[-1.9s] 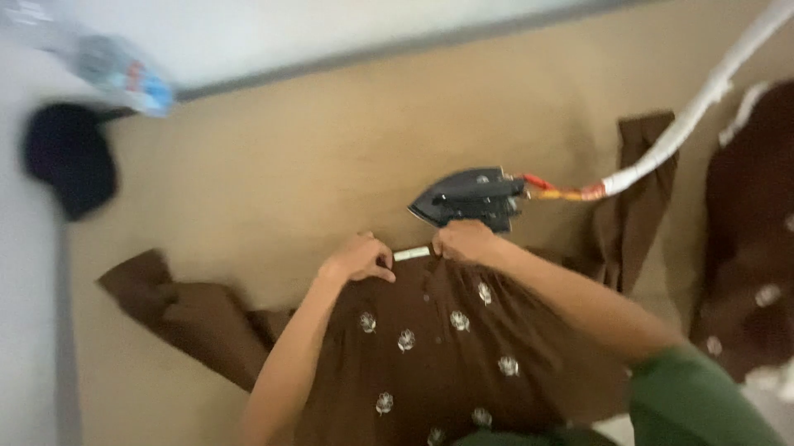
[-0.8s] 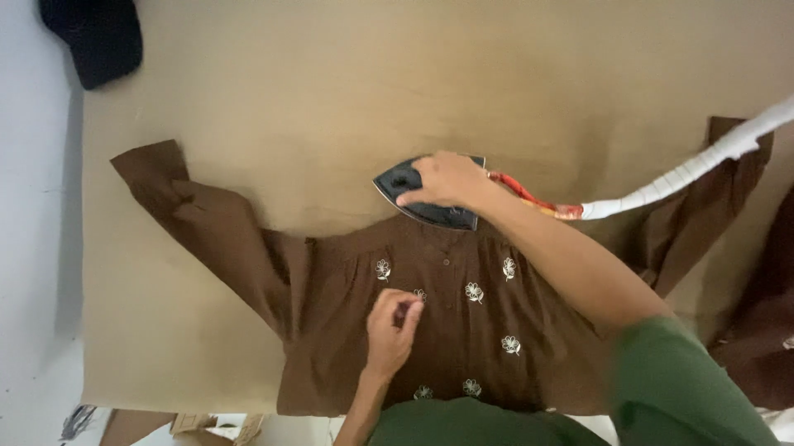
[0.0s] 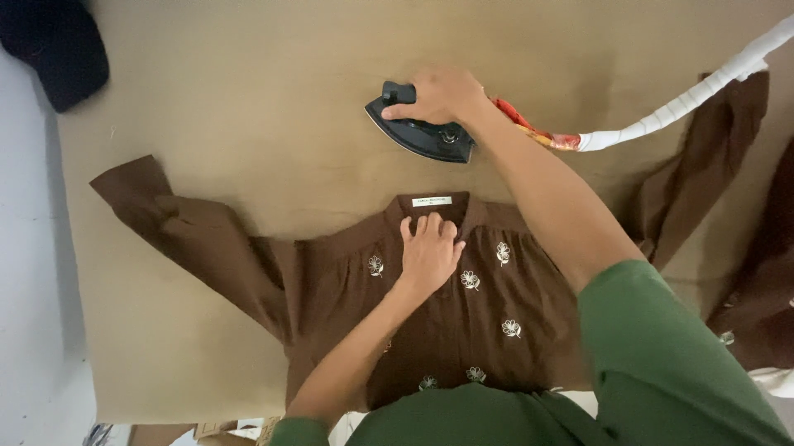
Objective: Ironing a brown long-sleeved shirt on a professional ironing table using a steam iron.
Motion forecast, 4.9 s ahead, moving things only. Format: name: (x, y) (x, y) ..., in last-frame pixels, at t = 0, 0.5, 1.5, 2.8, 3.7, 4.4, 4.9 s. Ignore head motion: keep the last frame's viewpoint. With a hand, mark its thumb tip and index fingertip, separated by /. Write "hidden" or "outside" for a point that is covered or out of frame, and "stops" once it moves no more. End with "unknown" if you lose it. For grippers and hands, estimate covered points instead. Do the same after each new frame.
brown embroidered long-sleeved shirt: (444, 328) (446, 330) (449, 335) (452, 345) (430, 344) (431, 337) (446, 331)
black steam iron with hose: (424, 124) (431, 130) (463, 310) (494, 308) (386, 272) (391, 372) (325, 347)
left hand: (459, 242)/(448, 236) (471, 233)/(458, 219) (457, 244)/(440, 236) (364, 252)/(351, 241) (380, 212)/(363, 213) (268, 311)/(250, 311) (230, 313)/(226, 303)
right hand: (383, 110)/(423, 102) (394, 116)/(416, 102) (430, 315)/(455, 298) (474, 306)/(497, 292) (327, 279)/(366, 262) (329, 415)/(362, 362) (276, 396)/(296, 388)

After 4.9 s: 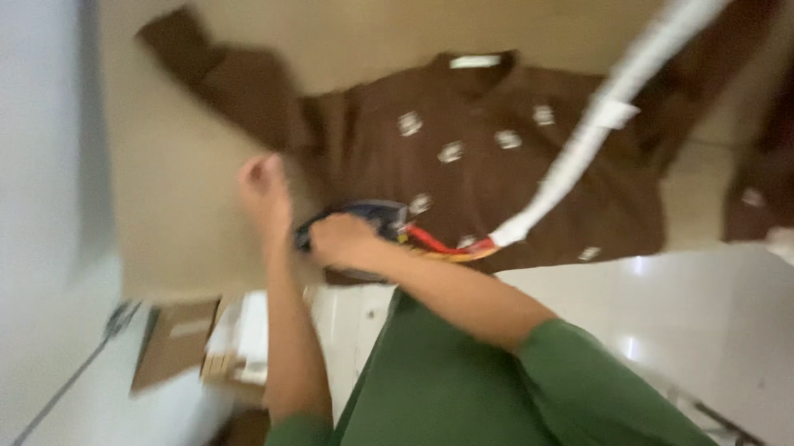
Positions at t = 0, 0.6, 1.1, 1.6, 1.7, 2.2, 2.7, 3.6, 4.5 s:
brown embroidered long-sleeved shirt: (478, 186) (478, 186) (483, 206) (512, 202) (512, 202) (486, 182) (490, 191) (502, 190) (481, 150)
black steam iron with hose: (354, 233) (608, 238) (701, 230) (725, 176) (719, 171) (708, 146) (580, 137) (683, 128) (788, 58)
left hand: (270, 165)/(262, 165) (489, 170)/(477, 158) (672, 119)/(659, 104) (586, 85)/(565, 82) (580, 83)/(560, 68) (571, 71)/(546, 74) (579, 66)/(550, 70) (489, 184)/(480, 177) (381, 24)/(367, 29)
right hand: (314, 256)/(332, 254) (569, 216)/(580, 223) (662, 204)/(668, 215) (711, 136)/(714, 164) (711, 127)/(713, 151) (721, 128)/(721, 145) (536, 146)/(549, 139) (714, 74)/(702, 91) (566, 20)/(574, 23)

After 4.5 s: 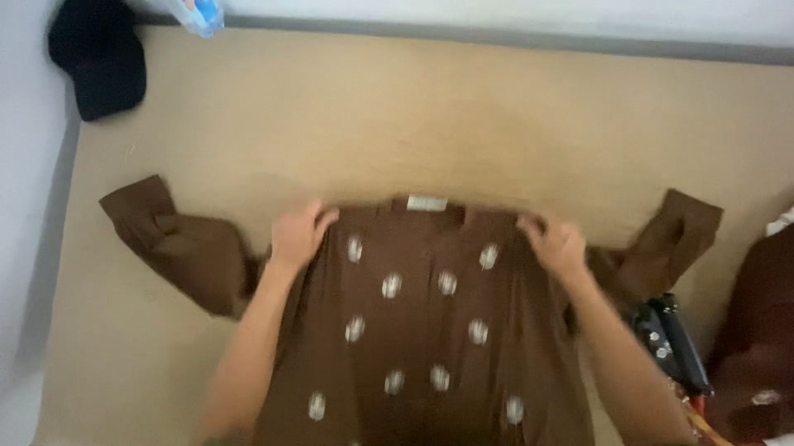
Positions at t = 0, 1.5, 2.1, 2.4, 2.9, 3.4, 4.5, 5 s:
brown embroidered long-sleeved shirt: (418, 341) (428, 257) (428, 257) (425, 249) (427, 256) (435, 263) (423, 256) (421, 260)
black steam iron with hose: (667, 349) (667, 349) (667, 349) (667, 349) (667, 349) (667, 349) (643, 288) (599, 285)
left hand: (337, 211)/(326, 209) (522, 378)/(514, 348) (597, 428)/(597, 405) (574, 445)/(580, 439) (612, 428)/(610, 400) (614, 435)/(617, 414) (616, 419)/(614, 411) outside/(629, 427)
right hand: (525, 219)/(535, 220) (672, 236)/(678, 203) (627, 355)/(651, 342) (584, 387)/(594, 375) (593, 399)/(601, 388) (610, 416)/(617, 395) (624, 250)/(646, 282) (575, 253)/(599, 253)

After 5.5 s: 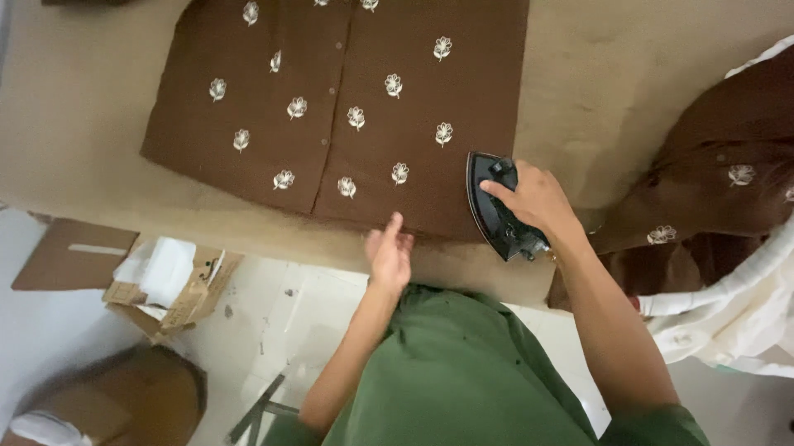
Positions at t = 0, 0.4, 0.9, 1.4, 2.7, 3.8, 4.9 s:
brown embroidered long-sleeved shirt: (341, 87) (341, 87) (346, 82) (337, 78) (325, 55) (328, 45) (324, 53)
black steam iron with hose: (504, 206) (452, 248) (350, 244) (418, 255) (552, 152) stops
left hand: (397, 215)/(391, 229) (330, 207)/(328, 224) (295, 208)/(275, 208) (318, 203)/(262, 198) (392, 242)/(395, 222) (302, 203)/(305, 180) (309, 213)/(313, 204)
right hand: (482, 180)/(511, 174) (428, 244)/(447, 214) (334, 231)/(355, 202) (402, 237)/(434, 211) (508, 212)/(534, 214) (499, 232)/(520, 233) (311, 238)/(316, 223)

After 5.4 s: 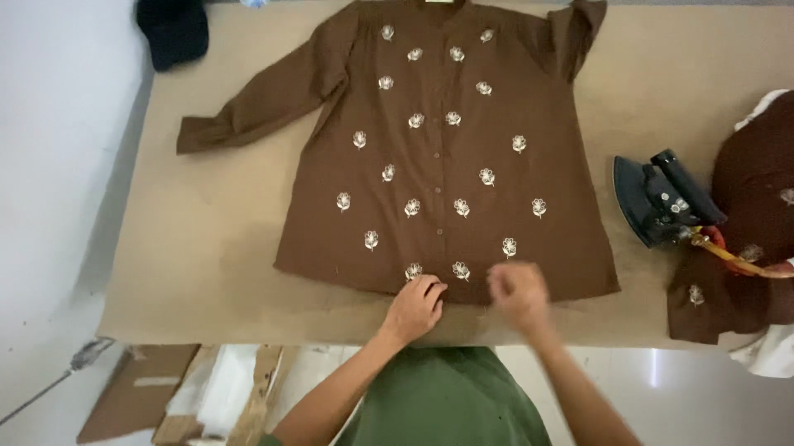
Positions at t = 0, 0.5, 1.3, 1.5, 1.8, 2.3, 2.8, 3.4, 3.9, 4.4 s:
brown embroidered long-sleeved shirt: (437, 149) (433, 140) (422, 127) (428, 131) (432, 133) (437, 136) (433, 141) (424, 143) (405, 141) (404, 109)
black steam iron with hose: (663, 201) (659, 168) (449, 110) (446, 102) (453, 114) (445, 190) (434, 243) (409, 271) (325, 268) (289, 246)
left hand: (439, 295)/(442, 280) (442, 289)/(443, 281) (436, 288)/(431, 295) (437, 297)/(435, 293) (438, 295)/(440, 288) (441, 298)/(441, 292) (381, 276)/(387, 288) (298, 254)/(296, 272) (277, 246)/(274, 252) (232, 221)/(237, 227)
right hand: (496, 270)/(498, 268) (674, 137)/(683, 140) (440, 79)/(475, 78) (437, 77)/(457, 100) (438, 91)/(464, 110) (426, 166)/(449, 176) (424, 227)/(442, 235) (387, 267)/(415, 254) (299, 269)/(329, 250) (244, 261)/(282, 246)

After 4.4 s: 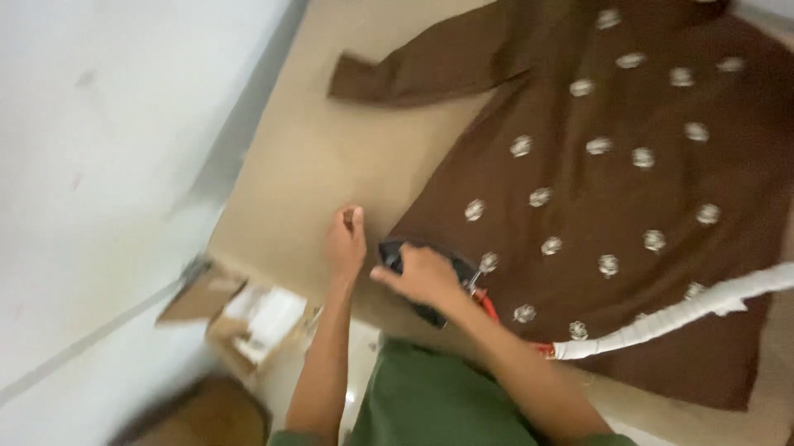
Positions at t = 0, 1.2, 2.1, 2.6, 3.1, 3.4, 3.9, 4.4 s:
brown embroidered long-sleeved shirt: (614, 173) (601, 170) (601, 186) stops
black steam iron with hose: (428, 280) (454, 205) (406, 248) (512, 292) (553, 166) (474, 221) (585, 239) (728, 283)
left hand: (357, 208)/(355, 210) (407, 239)/(403, 226) (367, 165)/(351, 186) (435, 164)/(425, 160) (437, 179)/(423, 174) (397, 209)/(394, 209) (480, 181)/(476, 156) (505, 163)/(504, 146)
right hand: (373, 273)/(404, 258) (454, 181)/(470, 183) (359, 233)/(388, 243) (516, 259)/(522, 292) (551, 119)/(572, 146) (447, 176)/(466, 197) (548, 198)/(565, 219) (717, 252)/(733, 273)

